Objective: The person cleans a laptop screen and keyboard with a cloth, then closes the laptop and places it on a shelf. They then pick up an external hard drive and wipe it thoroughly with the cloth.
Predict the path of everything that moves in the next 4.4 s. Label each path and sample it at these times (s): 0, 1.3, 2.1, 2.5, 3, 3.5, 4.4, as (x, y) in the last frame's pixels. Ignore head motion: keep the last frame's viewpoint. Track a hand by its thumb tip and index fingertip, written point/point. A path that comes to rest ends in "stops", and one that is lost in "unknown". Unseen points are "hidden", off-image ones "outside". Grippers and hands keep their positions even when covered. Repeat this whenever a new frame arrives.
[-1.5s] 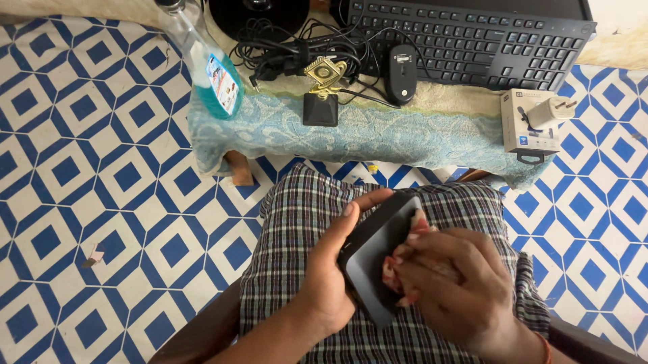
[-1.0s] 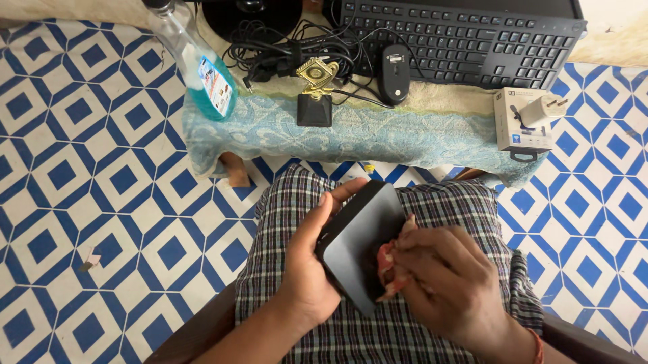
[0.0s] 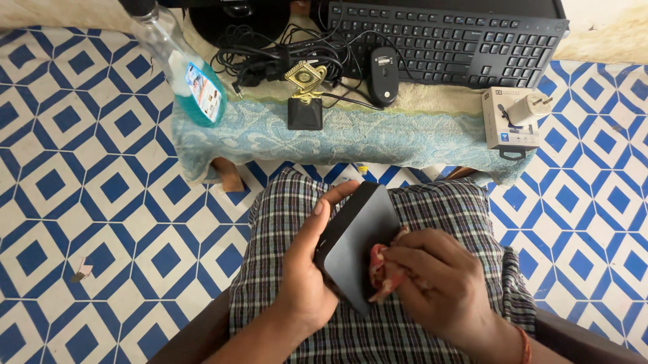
black box-shaped external drive: (357, 246) (386, 274) (386, 261) (385, 260) (383, 259) (389, 259) (390, 264)
red and orange patterned cloth: (385, 270) (374, 313) (399, 334) (392, 345) (393, 319) (401, 283) (400, 285)
left hand: (320, 205)/(355, 189) (361, 249)/(387, 246) (392, 290)/(393, 215) (403, 312)/(386, 214) (401, 311)/(384, 215) (409, 326)/(383, 218) (419, 337)/(392, 226)
right hand: (396, 271)/(390, 251) (381, 313)/(387, 299) (387, 312)/(395, 294) (384, 330)/(389, 303) (388, 318)/(391, 293) (411, 277)/(410, 259) (412, 279)/(410, 260)

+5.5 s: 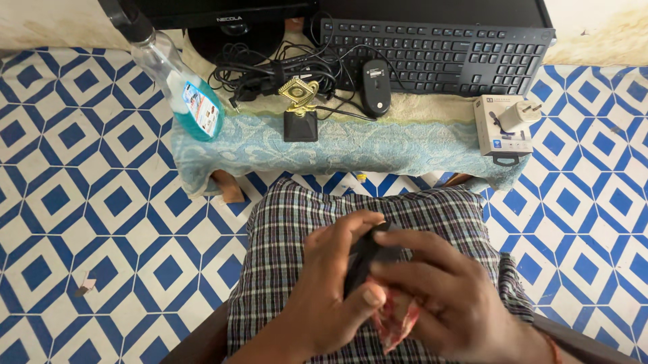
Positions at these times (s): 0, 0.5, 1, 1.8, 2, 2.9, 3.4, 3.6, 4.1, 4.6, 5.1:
black box-shaped external drive: (367, 265) (376, 292) (376, 277) (378, 277) (376, 281) (372, 273) (364, 270) (369, 270) (374, 298) (386, 271) (384, 258)
red and orange patterned cloth: (395, 318) (394, 330) (417, 324) (418, 328) (420, 297) (448, 257) (395, 275) (385, 304) (404, 240) (379, 313) (382, 295)
left hand: (366, 292)/(372, 220) (359, 259)/(393, 233) (365, 229)/(377, 255) (365, 230)/(370, 243) (366, 233)/(373, 245) (357, 222)/(366, 234) (358, 227)/(360, 236) (358, 229)/(363, 241) (365, 236)/(377, 252) (366, 239)/(373, 256) (383, 265)/(392, 239)
right hand: (394, 300)/(382, 273) (394, 308)/(380, 278) (406, 295)/(414, 276) (402, 320)/(415, 311) (413, 287)/(427, 282) (468, 222)/(447, 209) (417, 293)/(410, 285) (393, 333)/(394, 329) (422, 262)/(415, 252) (391, 346)/(400, 331) (401, 351)/(408, 337)

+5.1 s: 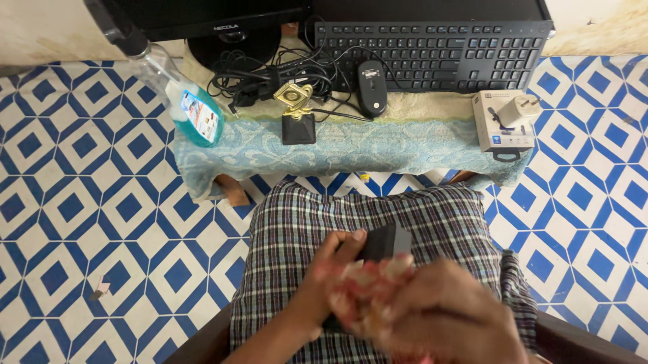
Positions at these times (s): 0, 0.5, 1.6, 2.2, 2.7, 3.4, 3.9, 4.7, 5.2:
black box-shaped external drive: (380, 258) (375, 293) (372, 301) (369, 251) (355, 249) (357, 238) (375, 250) (350, 233) (369, 232)
red and orange patterned cloth: (371, 295) (387, 232) (391, 252) (421, 241) (407, 261) (394, 270) (419, 265) (398, 271) (427, 231)
left hand: (380, 266)/(387, 240) (372, 233)/(388, 215) (364, 250)/(375, 233) (331, 226)/(339, 226) (299, 202)/(306, 202) (342, 228)/(338, 220) (336, 249)/(366, 239) (284, 222)/(349, 214) (325, 211)/(350, 225)
right hand: (389, 351)/(395, 337) (420, 247)/(416, 226) (422, 237)/(406, 225) (438, 209)/(414, 202) (433, 227)/(413, 215) (423, 226)/(403, 221) (447, 231)/(422, 215) (428, 224)/(402, 219) (445, 219)/(432, 200)

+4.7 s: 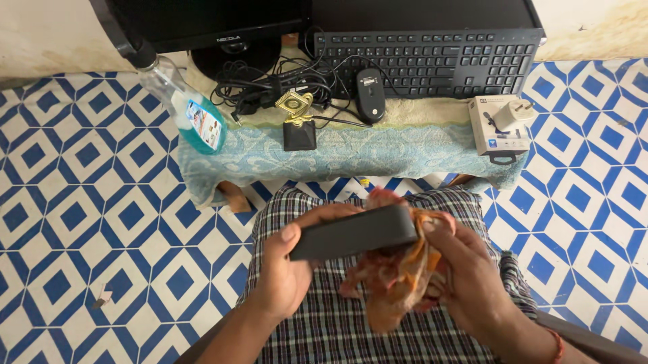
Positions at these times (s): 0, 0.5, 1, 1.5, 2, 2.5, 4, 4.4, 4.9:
black box-shaped external drive: (352, 234) (371, 233) (360, 242) (358, 243) (367, 231) (363, 237) (364, 238) (368, 234) (362, 237)
red and orange patterned cloth: (400, 271) (427, 231) (413, 249) (413, 245) (427, 223) (413, 236) (407, 242) (428, 233) (413, 244)
left hand: (289, 223)/(351, 216) (328, 213)/(352, 226) (303, 214)/(327, 222) (294, 216)/(330, 217) (373, 257)/(357, 221) (384, 268)/(363, 229) (380, 265)/(361, 227) (370, 256)/(351, 220) (371, 261)/(352, 224)
right hand: (429, 225)/(402, 220) (445, 220)/(431, 201) (438, 236)/(423, 216) (428, 239)/(416, 222) (440, 225)/(436, 206) (403, 265)/(409, 244) (398, 268)/(404, 246) (424, 232)/(434, 206) (413, 252)/(419, 227)

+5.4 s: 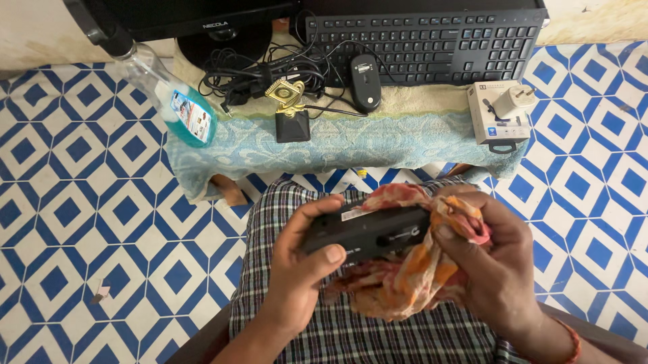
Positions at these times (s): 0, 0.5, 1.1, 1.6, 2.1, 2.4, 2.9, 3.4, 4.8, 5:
black box-shaped external drive: (366, 233) (369, 229) (359, 227) (359, 230) (355, 231) (352, 232) (352, 226) (346, 227) (338, 234) (341, 240)
red and orange patterned cloth: (420, 261) (426, 250) (422, 236) (416, 239) (411, 235) (404, 257) (422, 231) (415, 253) (408, 258) (417, 253)
left hand: (338, 252)/(338, 208) (326, 256)/(333, 206) (310, 229)/(327, 199) (370, 272)/(337, 203) (383, 280)/(344, 208) (387, 290)/(346, 207) (371, 280)/(333, 204) (369, 281)/(334, 205) (266, 241)/(333, 196) (284, 255)/(339, 199)
right hand: (445, 231)/(438, 208) (435, 207)/(419, 188) (425, 217)/(415, 190) (411, 227)/(413, 198) (398, 250)/(398, 229) (396, 288)/(389, 262) (413, 238)/(414, 216) (406, 262)/(401, 230) (421, 214)/(403, 204) (421, 221)/(405, 206)

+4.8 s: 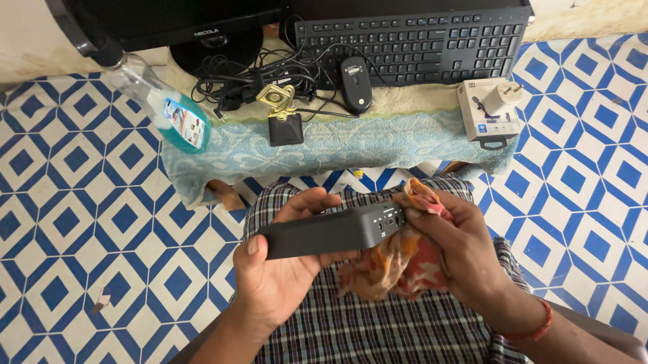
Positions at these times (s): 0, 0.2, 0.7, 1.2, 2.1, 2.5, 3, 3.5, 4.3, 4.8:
black box-shaped external drive: (329, 232) (332, 237) (365, 254) (318, 252) (309, 241) (320, 256) (324, 266) (326, 263) (320, 260) (317, 266)
red and orange patterned cloth: (400, 253) (408, 248) (422, 221) (382, 285) (383, 272) (380, 245) (366, 284) (359, 285) (357, 287) (375, 239)
left hand: (255, 239)/(323, 194) (272, 252)/(329, 197) (351, 327)/(341, 213) (252, 233)/(307, 188) (265, 232)/(297, 179) (289, 252)/(317, 182) (322, 260)/(332, 197) (323, 252)/(335, 199) (314, 267)/(330, 196) (290, 268)/(323, 189)
right hand: (412, 209)/(394, 200) (412, 216)/(395, 201) (417, 229)/(402, 223) (382, 282)/(381, 266) (384, 280)/(383, 244) (388, 265)/(377, 232) (381, 313)/(365, 291) (372, 323)/(358, 307) (355, 359)/(356, 335) (384, 275)/(372, 262)

